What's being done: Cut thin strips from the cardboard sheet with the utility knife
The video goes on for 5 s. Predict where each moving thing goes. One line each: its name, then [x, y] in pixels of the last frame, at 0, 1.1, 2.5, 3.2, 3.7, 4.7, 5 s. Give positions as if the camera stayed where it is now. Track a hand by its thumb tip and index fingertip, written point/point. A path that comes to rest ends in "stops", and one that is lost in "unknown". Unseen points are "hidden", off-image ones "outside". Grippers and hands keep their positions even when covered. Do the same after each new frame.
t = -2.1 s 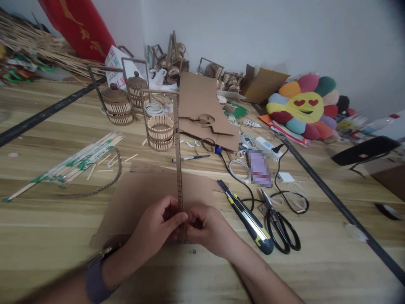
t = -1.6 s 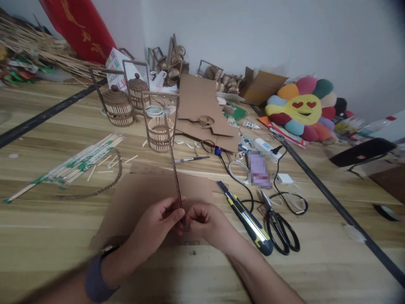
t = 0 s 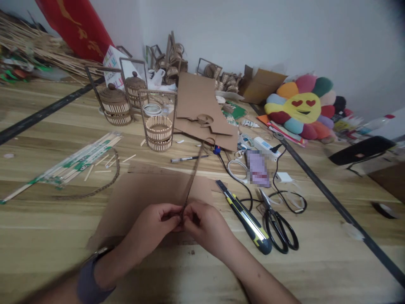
thin cardboard strip: [192, 182] [189, 190] [186, 188] [181, 187] [181, 187] [191, 176] [189, 173]
left hand: [184, 219]/[189, 216] [178, 225]/[177, 229] [176, 228]/[178, 234] [177, 225]/[177, 231] [177, 224]/[176, 231] [175, 213]/[178, 220] [177, 211]/[180, 220]
right hand: [188, 222]/[187, 225] [187, 227]/[189, 231] [191, 227]/[191, 231] [191, 225]/[191, 228] [193, 224]/[192, 229] [185, 219]/[186, 220] [186, 215]/[184, 211]

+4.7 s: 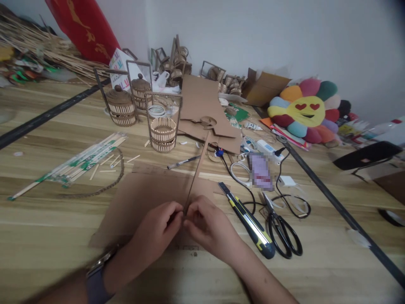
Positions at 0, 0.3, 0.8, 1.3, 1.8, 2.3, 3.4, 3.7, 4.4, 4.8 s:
thin cardboard strip: [195, 177] [193, 174] [181, 182] [182, 183] [197, 183] [189, 182] [194, 187] [197, 183] [196, 183] [191, 185]
left hand: [179, 214]/[181, 221] [180, 212]/[183, 221] [178, 217]/[178, 227] [182, 215]/[181, 223] [183, 216]/[184, 226] [187, 216]/[185, 225] [186, 217]/[178, 231] [187, 215]/[180, 233] [186, 212]/[184, 229] [189, 213]/[185, 227]
right hand: [188, 220]/[189, 221] [190, 216]/[188, 213] [192, 214]/[186, 216] [192, 213]/[187, 216] [193, 213]/[186, 217] [194, 212]/[188, 217] [197, 211]/[194, 217] [193, 214]/[190, 220] [191, 213]/[186, 214] [193, 212]/[189, 213]

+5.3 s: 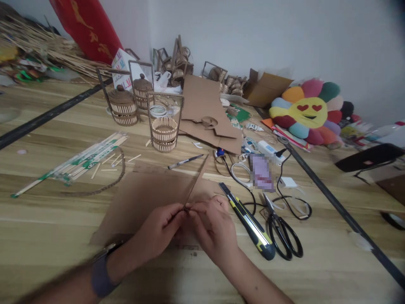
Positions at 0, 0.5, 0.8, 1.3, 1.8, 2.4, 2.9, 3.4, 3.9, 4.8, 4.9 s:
black and yellow utility knife: [250, 223] [250, 223] [250, 223] [250, 223] [250, 223] [250, 223] [250, 223] [250, 223] [250, 223] [249, 207] [243, 212]
left hand: [188, 212]/[184, 227] [189, 212]/[184, 228] [187, 212]/[183, 227] [190, 216]/[188, 227] [189, 218]/[183, 234] [190, 219]/[186, 234] [189, 220]/[188, 234] [188, 219]/[183, 238] [190, 221]/[183, 239] [183, 207]/[181, 221] [182, 205]/[180, 218]
right hand: [195, 212]/[189, 213] [193, 216]/[189, 218] [194, 213]/[189, 215] [196, 213]/[192, 214] [199, 210]/[195, 213] [200, 217]/[187, 211] [198, 216]/[188, 215] [197, 213]/[189, 209] [194, 211]/[190, 215] [233, 198]/[233, 194] [225, 200]/[222, 192]

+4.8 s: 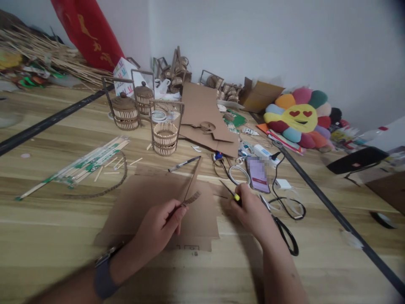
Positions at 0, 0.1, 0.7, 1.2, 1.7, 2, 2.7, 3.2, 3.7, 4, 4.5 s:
black and yellow utility knife: [246, 207] [240, 211] [220, 229] [220, 229] [218, 228] [218, 228] [219, 226] [222, 218] stops
left hand: [184, 207]/[181, 221] [183, 205]/[181, 219] [183, 211]/[182, 224] [183, 213]/[181, 227] [184, 213]/[178, 232] [183, 213]/[181, 228] [182, 210]/[184, 222] [187, 214]/[187, 221] [191, 222]/[190, 226] [190, 224]/[188, 226] [191, 221]/[187, 229]
right hand: [231, 199]/[230, 195] [223, 200]/[220, 193] [201, 222]/[205, 231] [201, 222]/[204, 231] [198, 220]/[200, 222] [198, 222]/[200, 223] [200, 220]/[204, 222] [197, 214]/[198, 202] [195, 217]/[193, 214] [198, 216]/[194, 218] [198, 218]/[194, 221]

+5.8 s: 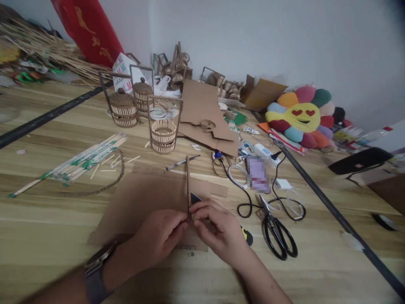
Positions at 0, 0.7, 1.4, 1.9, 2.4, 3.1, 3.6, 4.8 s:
thin cardboard strip: [189, 193] [195, 192] [189, 190] [192, 194] [192, 192] [193, 195] [195, 196] [197, 189]
left hand: [184, 221]/[184, 232] [187, 219]/[182, 237] [189, 217]/[182, 230] [185, 220]/[178, 236] [186, 219]/[181, 230] [187, 221]/[182, 236] [180, 220]/[174, 233] [190, 216]/[183, 234]
right hand: [197, 220]/[195, 226] [194, 222]/[191, 227] [194, 222]/[191, 226] [200, 220]/[201, 225] [195, 225]/[193, 229] [198, 221]/[197, 227] [192, 228]/[189, 234] [186, 237]/[191, 220]

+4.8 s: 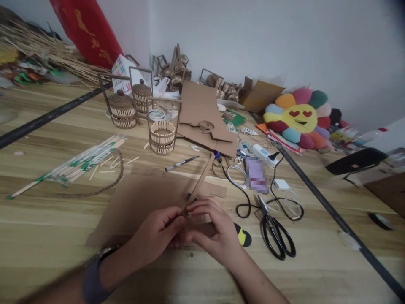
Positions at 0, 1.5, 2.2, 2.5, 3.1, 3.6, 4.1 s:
thin cardboard strip: [196, 190] [189, 195] [189, 198] [189, 194] [191, 197] [195, 189] [188, 199]
left hand: [189, 216]/[182, 234] [186, 215]/[182, 231] [182, 221]/[178, 238] [186, 217]/[187, 231] [182, 221]/[181, 239] [186, 215]/[187, 230] [186, 219]/[183, 237]
right hand: [185, 237]/[190, 220] [191, 227]/[185, 227] [201, 211]/[198, 213] [193, 220]/[186, 220] [203, 209]/[200, 213] [191, 224]/[183, 223] [200, 211]/[197, 217]

